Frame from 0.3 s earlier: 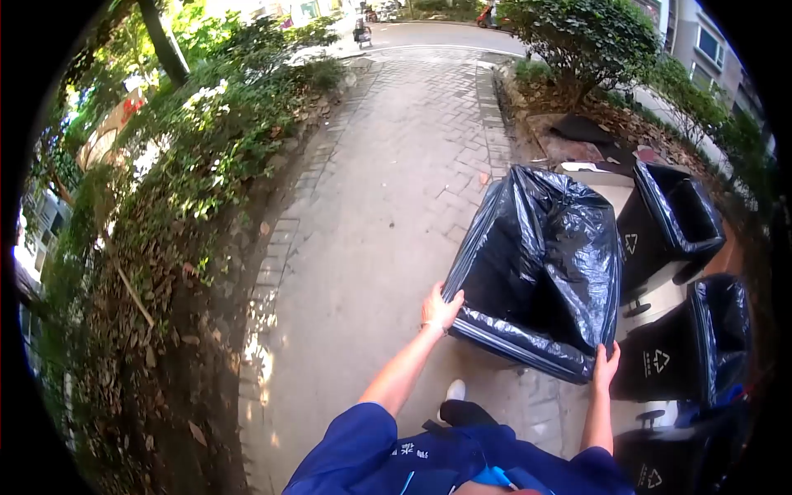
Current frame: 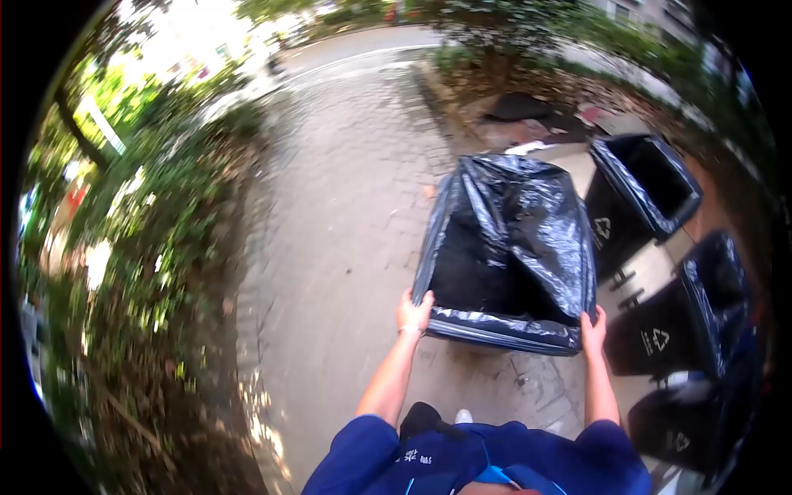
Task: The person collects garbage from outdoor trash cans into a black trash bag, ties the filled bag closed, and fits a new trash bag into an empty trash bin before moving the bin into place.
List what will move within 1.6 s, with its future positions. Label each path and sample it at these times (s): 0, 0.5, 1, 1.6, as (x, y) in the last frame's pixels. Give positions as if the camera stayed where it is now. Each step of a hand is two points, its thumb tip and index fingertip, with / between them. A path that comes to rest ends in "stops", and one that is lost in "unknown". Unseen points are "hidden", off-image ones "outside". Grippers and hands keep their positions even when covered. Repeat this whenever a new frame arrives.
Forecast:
black trash bin lined with a black bag: (507, 256) (498, 181) (504, 136) (509, 135)
left hand: (430, 292)/(411, 289) (424, 197)/(413, 197) (440, 146)/(433, 148) (446, 135)/(443, 134)
right hand: (584, 313)/(595, 306) (551, 246)/(566, 244) (542, 179)/(557, 179) (523, 184)/(539, 185)

